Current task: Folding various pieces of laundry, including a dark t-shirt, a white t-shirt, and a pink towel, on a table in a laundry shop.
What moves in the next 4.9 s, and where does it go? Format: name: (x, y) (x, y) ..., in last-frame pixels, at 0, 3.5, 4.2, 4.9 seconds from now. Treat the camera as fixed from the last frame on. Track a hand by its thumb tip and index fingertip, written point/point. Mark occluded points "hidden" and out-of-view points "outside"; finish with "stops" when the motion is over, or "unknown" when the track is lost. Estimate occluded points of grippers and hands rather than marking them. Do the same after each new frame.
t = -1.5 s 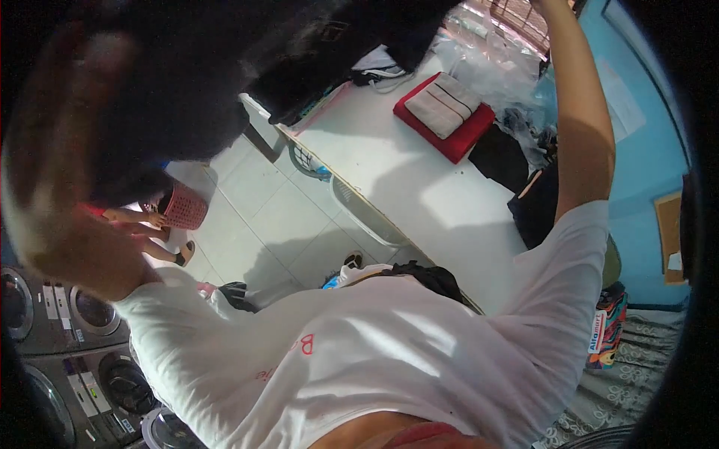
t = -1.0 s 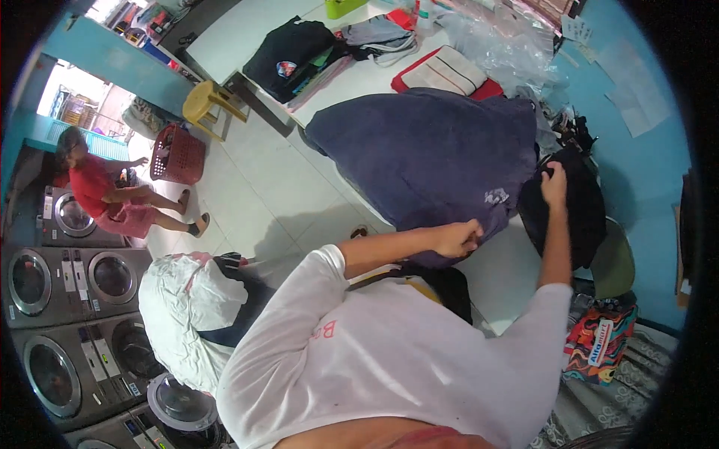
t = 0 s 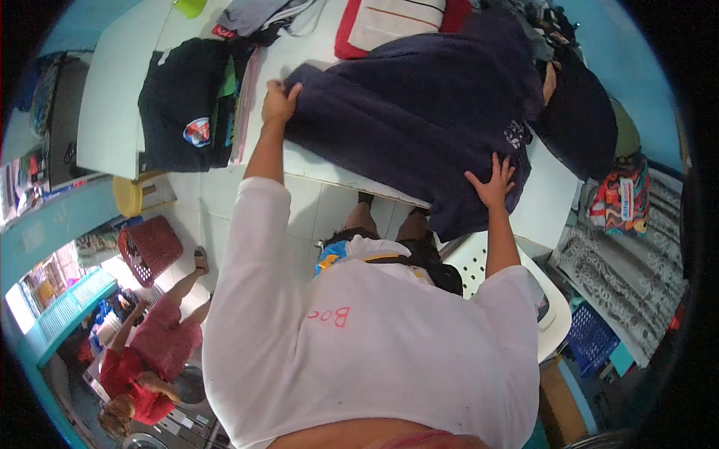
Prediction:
navy graphic t-shirt: (421, 118) hidden (430, 130) (413, 110)

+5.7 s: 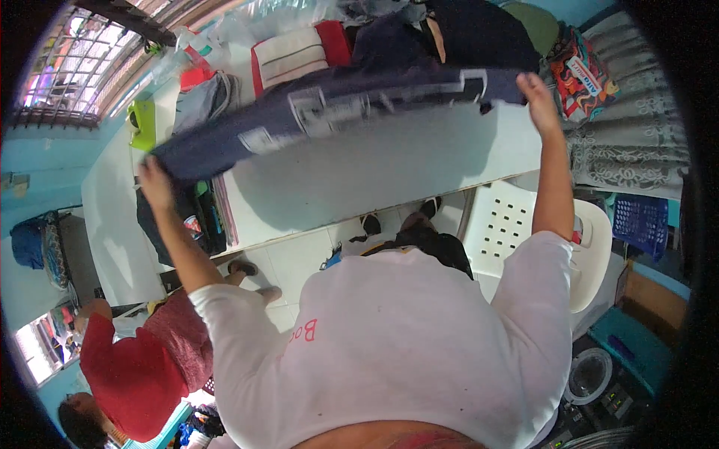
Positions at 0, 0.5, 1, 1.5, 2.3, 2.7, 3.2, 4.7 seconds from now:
navy graphic t-shirt: (348, 101) (342, 54) (338, 80) (315, 22) (356, 159) (356, 163) (352, 155) (352, 155)
left hand: (152, 156)/(155, 159) (71, 110)/(62, 118) (100, 85)/(107, 106) (41, 154)/(55, 156) (248, 221)/(237, 221) (248, 235)/(241, 225) (276, 190)/(267, 176) (297, 198)/(283, 185)
right hand: (519, 80)/(513, 80) (608, 25)/(608, 21) (593, 27)/(589, 19) unknown

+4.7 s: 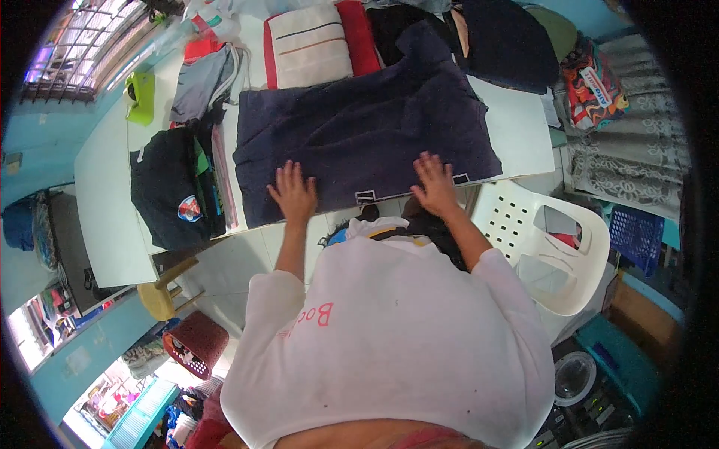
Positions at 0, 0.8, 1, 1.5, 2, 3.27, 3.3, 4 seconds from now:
navy graphic t-shirt: (365, 137) (375, 140) (375, 133) (372, 139) (364, 140) (365, 140) (366, 141) (365, 156)
left hand: (302, 181)/(288, 166) (410, 122)/(399, 101) (415, 125)/(412, 104) (420, 181)/(439, 172) (409, 179)/(420, 165) (253, 101)/(249, 95) (249, 103)/(245, 99) (255, 198)/(258, 183)
right hand: (421, 183)/(426, 157) (466, 140)/(477, 128) (452, 107)/(446, 118) (466, 145)/(466, 142) (469, 141)/(481, 129) (429, 35)/(429, 31) (432, 35)/(432, 31) (484, 181)/(478, 171)

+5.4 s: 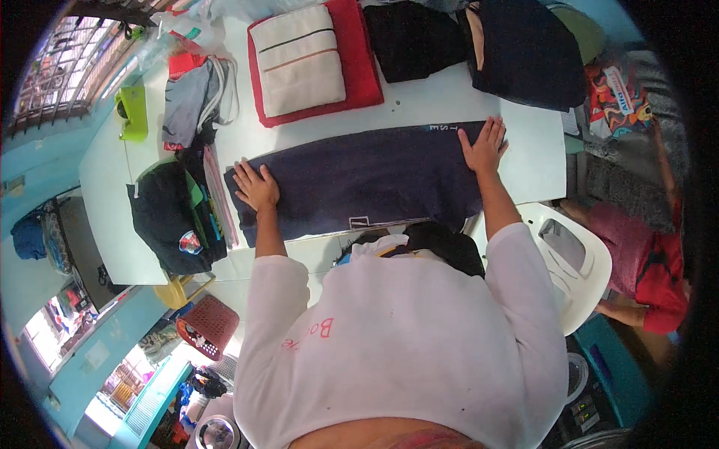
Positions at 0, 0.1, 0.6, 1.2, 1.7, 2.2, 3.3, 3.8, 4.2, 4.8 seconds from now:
right hand: (463, 133)/(493, 120) (472, 131)/(497, 117) (466, 219)/(459, 202) (479, 149)/(479, 148) (470, 151)/(476, 150) (461, 139)/(469, 137) (461, 180)/(443, 160) (477, 180)/(457, 154) (461, 140)/(487, 121) (438, 172)/(457, 144)

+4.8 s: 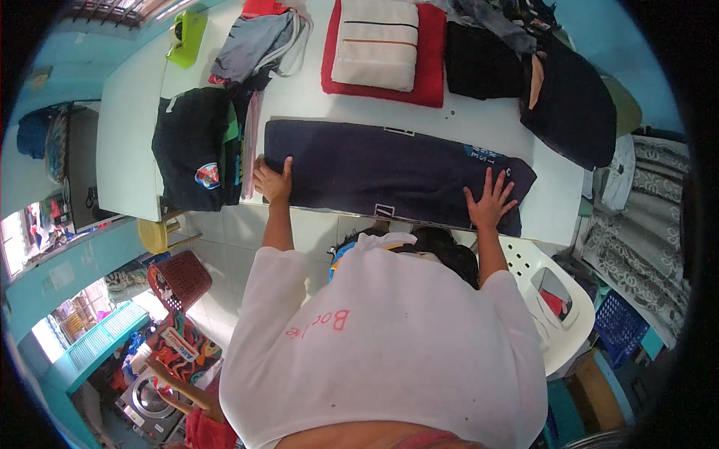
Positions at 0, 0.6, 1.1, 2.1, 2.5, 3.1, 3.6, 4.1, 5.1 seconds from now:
navy graphic t-shirt: (393, 172) (415, 171) (420, 171) (470, 179) (484, 187) (482, 184) (502, 186) (302, 181) (188, 153)
left hand: (289, 160)/(259, 158) (344, 164)/(330, 139) (361, 173)/(357, 144) (431, 218)/(436, 195) (469, 208)/(474, 178) (460, 197)/(443, 161) (481, 214)/(488, 196) (297, 264)/(299, 259) (204, 188)/(199, 172)
right hand: (465, 190)/(490, 169) (451, 174)/(461, 164) (454, 195)/(456, 188) (452, 184)/(438, 178) (526, 195)/(526, 189) (480, 178)/(500, 153) (530, 195)/(508, 203) (369, 109)/(332, 115) (230, 89)/(229, 78)

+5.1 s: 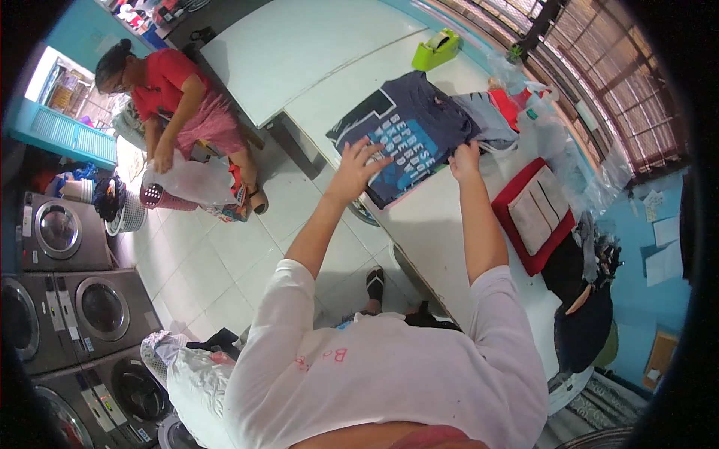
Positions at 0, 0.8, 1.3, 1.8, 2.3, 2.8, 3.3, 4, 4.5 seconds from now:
white t-shirt: (197, 393) (197, 393) (197, 393) (231, 428) (225, 425) (288, 426) (273, 435) (316, 416) (434, 391)
left hand: (372, 169)/(391, 158) (353, 366)/(333, 351) (257, 427)/(245, 432) (250, 441)/(253, 437) (247, 446)/(248, 447) outside outside (278, 442)/(250, 445) (430, 411)/(426, 407)
right hand: (458, 136)/(462, 128) (421, 264)/(420, 259) (391, 307)/(390, 301) (291, 380)/(290, 372) (253, 394)/(244, 390) (293, 386)/(292, 382) (290, 440)/(272, 430) (340, 436)/(326, 429) (444, 421)/(434, 404)

